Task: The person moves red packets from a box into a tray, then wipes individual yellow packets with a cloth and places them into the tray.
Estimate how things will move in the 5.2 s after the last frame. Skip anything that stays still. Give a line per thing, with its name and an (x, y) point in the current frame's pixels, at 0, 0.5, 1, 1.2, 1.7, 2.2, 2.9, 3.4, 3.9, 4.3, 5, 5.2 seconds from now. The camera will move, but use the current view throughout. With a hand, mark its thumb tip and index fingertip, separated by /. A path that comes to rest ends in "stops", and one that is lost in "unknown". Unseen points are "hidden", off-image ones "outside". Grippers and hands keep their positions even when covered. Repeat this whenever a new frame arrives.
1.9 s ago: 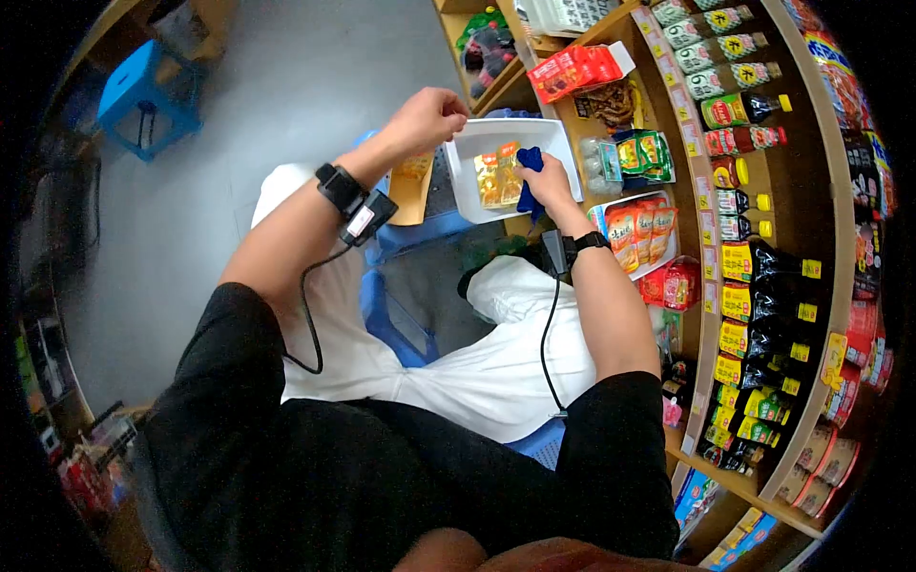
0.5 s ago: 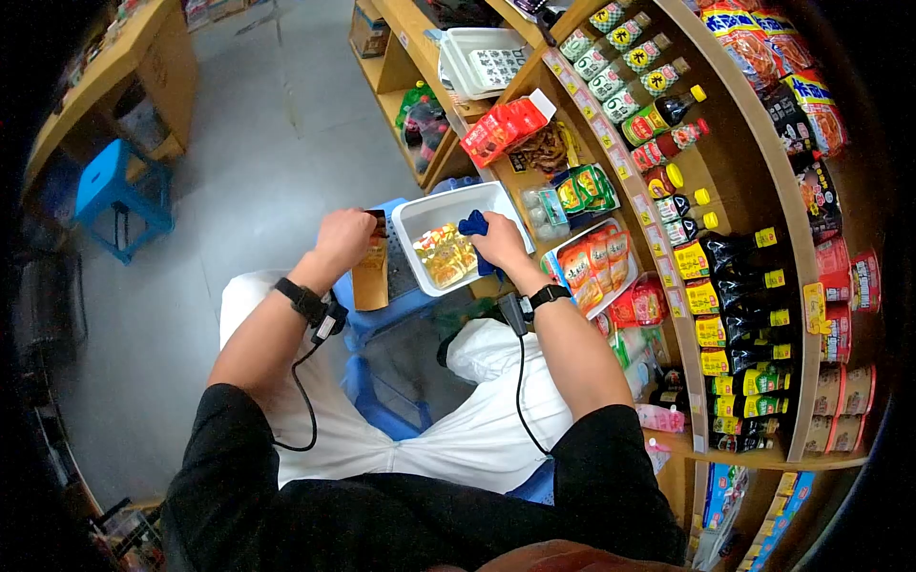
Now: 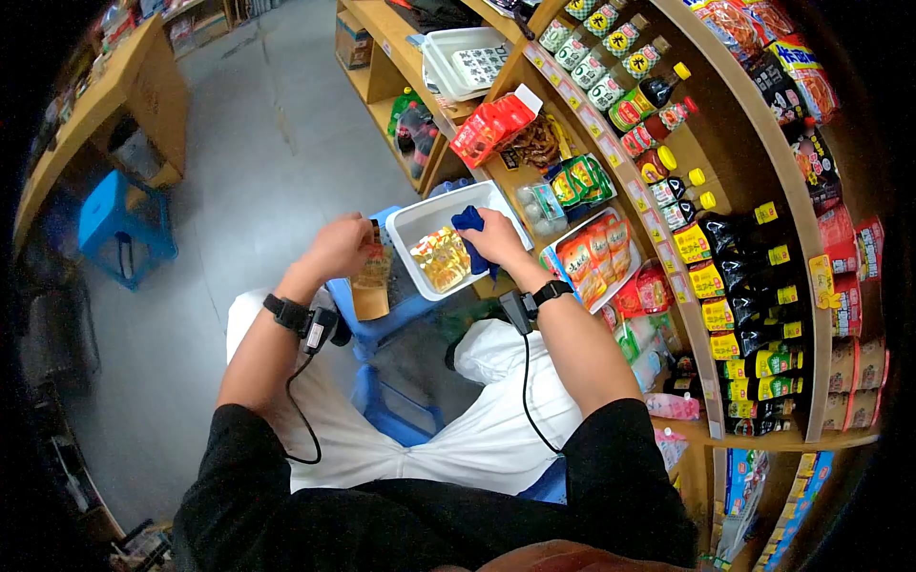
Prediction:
dark blue cloth: (471, 230) (473, 223) (489, 217) (499, 204) (451, 217) (480, 200) (456, 214) (447, 233) (473, 203) (455, 225) (433, 239) (446, 230)
yellow snack packet: (375, 263) (437, 223) (450, 211) (450, 218) (454, 246) (463, 235) (460, 247) (441, 203) (451, 222) (439, 202) (431, 195) (431, 194)
left hand: (366, 244)/(364, 240) (410, 190)/(410, 192) (436, 195)/(446, 190) (440, 202)/(447, 198) (458, 219)/(465, 214) (457, 225)/(469, 217) (453, 226)/(464, 219) (416, 184)/(433, 188) (432, 199)/(447, 204) (414, 187)/(428, 187) (402, 180)/(418, 177) (400, 179)/(416, 176)
right hand: (465, 229)/(472, 222) (460, 202)/(455, 205) (472, 207)/(480, 201) (488, 199)/(494, 189) (462, 225)/(456, 196) (484, 208)/(487, 182) (466, 221)/(462, 193) (463, 238)/(450, 214) (478, 209)/(479, 185) (465, 231)/(452, 206) (447, 245)/(436, 219) (458, 237)/(449, 210)

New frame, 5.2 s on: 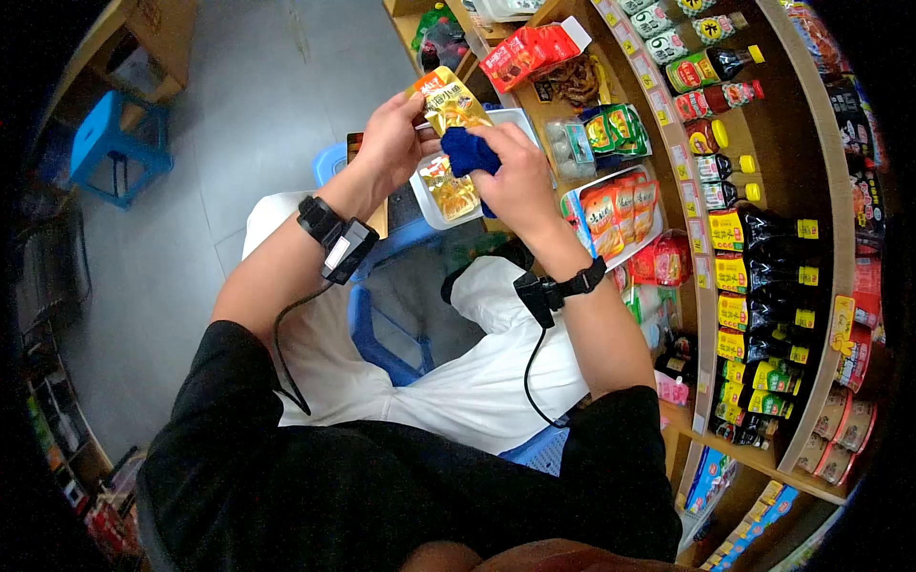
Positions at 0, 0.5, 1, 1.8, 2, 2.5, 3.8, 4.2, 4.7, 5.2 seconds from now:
dark blue cloth: (467, 153) (522, 149) (523, 147) (480, 152) (495, 145) (498, 137) (474, 150) (473, 163) (484, 153) (452, 171)
yellow snack packet: (454, 110) (459, 123) (476, 132) (469, 125) (462, 126) (475, 151) (473, 125) (466, 127) (456, 132) (454, 127)
left hand: (420, 89)/(439, 87) (426, 91)/(446, 91) (450, 107)/(456, 108) (464, 118)/(477, 123) (458, 122)/(470, 122) (477, 144)/(489, 133) (457, 135)/(477, 128) (454, 109)/(469, 123) (443, 106)/(459, 121) (442, 110)/(457, 119)
right hand: (480, 163)/(474, 130) (514, 130)/(513, 131) (498, 139)/(503, 127) (484, 163)/(486, 136) (493, 155)/(499, 133) (499, 145)/(504, 116) (483, 162)/(478, 128) (484, 171)/(475, 139) (493, 164)/(490, 134) (464, 181)/(457, 150)

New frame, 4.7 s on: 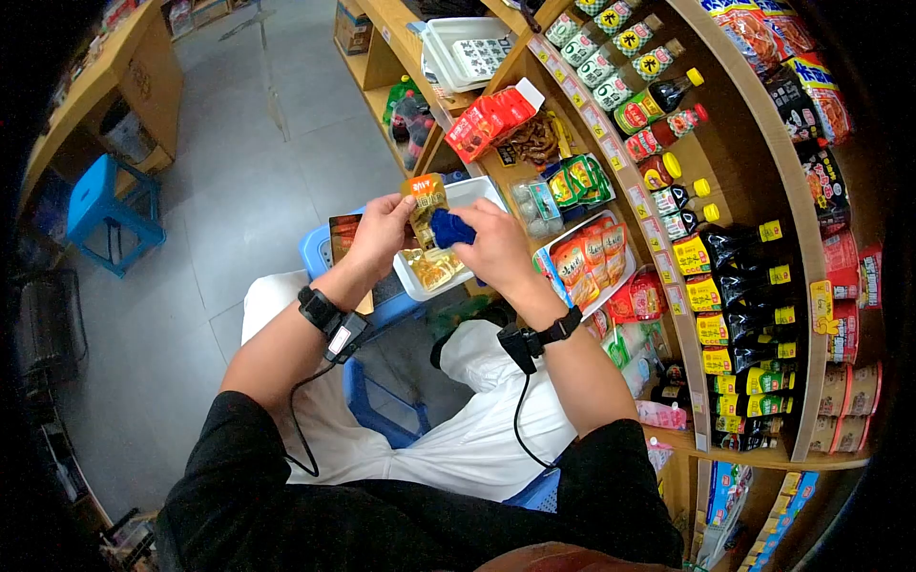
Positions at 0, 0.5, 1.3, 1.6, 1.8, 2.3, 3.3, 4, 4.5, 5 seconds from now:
dark blue cloth: (451, 229) (424, 248) (458, 215) (437, 226) (436, 227) (464, 237) (450, 237) (452, 232) (477, 223) (480, 226)
yellow snack packet: (426, 209) (425, 204) (425, 212) (421, 206) (421, 210) (441, 239) hidden hidden hidden hidden
yellow snack packet: hidden hidden hidden hidden hidden hidden hidden (363, 248) (406, 222) (447, 233)
left hand: (411, 189)/(427, 200) (411, 192)/(425, 199) (409, 192)/(423, 200) (418, 203)/(433, 211) (417, 203)/(434, 215) (387, 194)/(394, 195) (349, 240)/(350, 236) (355, 224)/(348, 222) (391, 183)/(391, 188) (428, 190)/(431, 197)
right hand: (460, 238)/(454, 211) (436, 256)/(426, 229) (459, 217)/(465, 202) (434, 234)/(446, 210) (436, 236)/(447, 214) (448, 229)/(455, 223) (446, 235)/(453, 222) (439, 231)/(455, 223) (470, 206)/(469, 198) (454, 217)/(458, 201)

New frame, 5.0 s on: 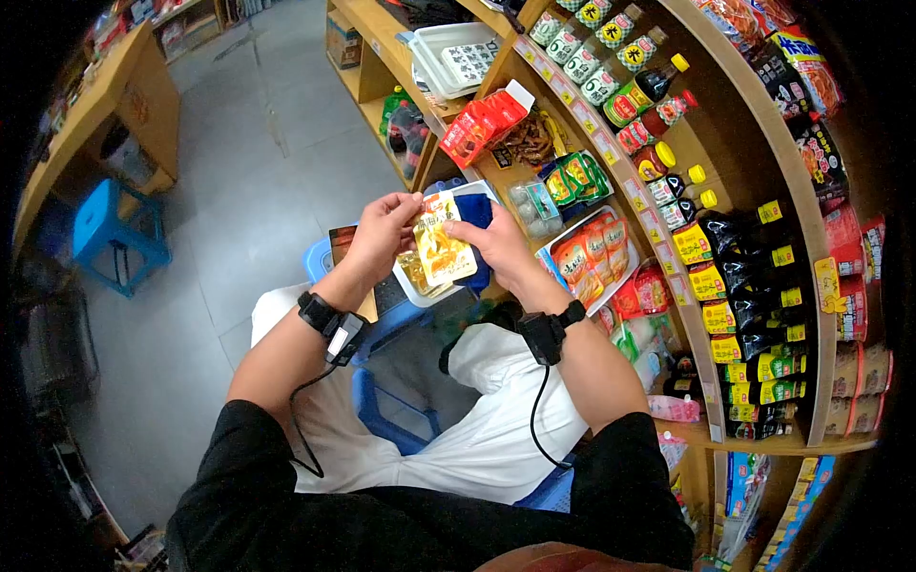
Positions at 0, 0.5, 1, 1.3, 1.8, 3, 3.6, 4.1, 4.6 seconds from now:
dark blue cloth: (474, 229) (495, 211) (452, 215) (447, 220) (481, 203) (454, 219) (444, 232) (443, 232) (484, 224)
yellow snack packet: (442, 237) (441, 218) (446, 255) (448, 260) (453, 238) (436, 230) (418, 206) (415, 201) (426, 208)
left hand: (421, 196)/(425, 204) (431, 208)/(430, 212) (444, 229)/(448, 221) (443, 237)/(451, 228) (444, 234)/(450, 224) (424, 206)/(436, 212) (400, 195)/(413, 196) (393, 190)/(407, 192) (402, 191)/(416, 194)
right hand: (448, 221)/(451, 205) (482, 195)/(489, 191) (453, 225)/(455, 201) (452, 228)/(449, 202) (480, 210)/(486, 188) (460, 221)/(462, 199) (450, 241)/(445, 217) (450, 239)/(446, 215) (475, 206)/(474, 202)

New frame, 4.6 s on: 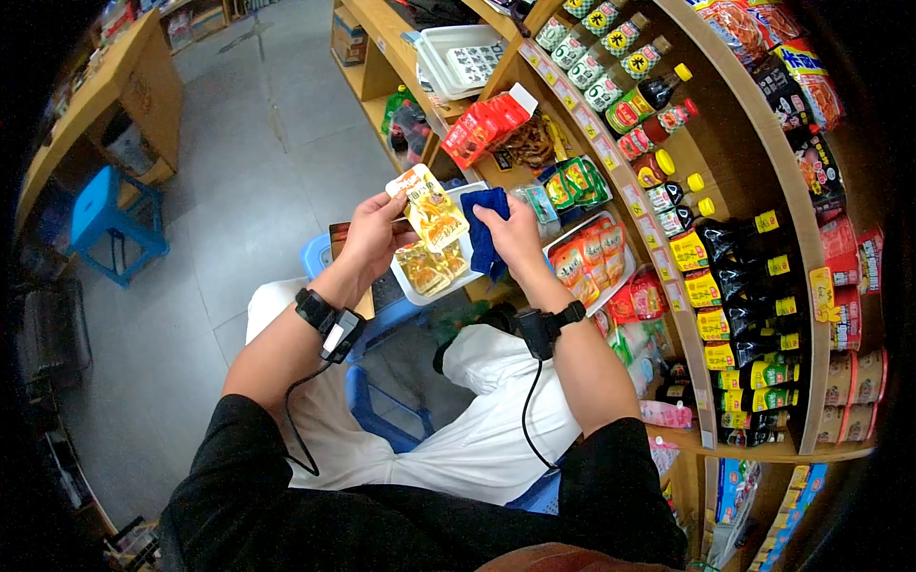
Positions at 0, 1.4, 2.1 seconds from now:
dark blue cloth: (484, 225) (463, 224) (438, 227)
yellow snack packet: (428, 206) (428, 207) (436, 260)
left hand: (404, 188)/(418, 191) (425, 215)/(436, 209) (443, 236)/(451, 226)
right hand: (476, 206)/(475, 202) (453, 227)/(459, 210) (445, 236)/(443, 206)

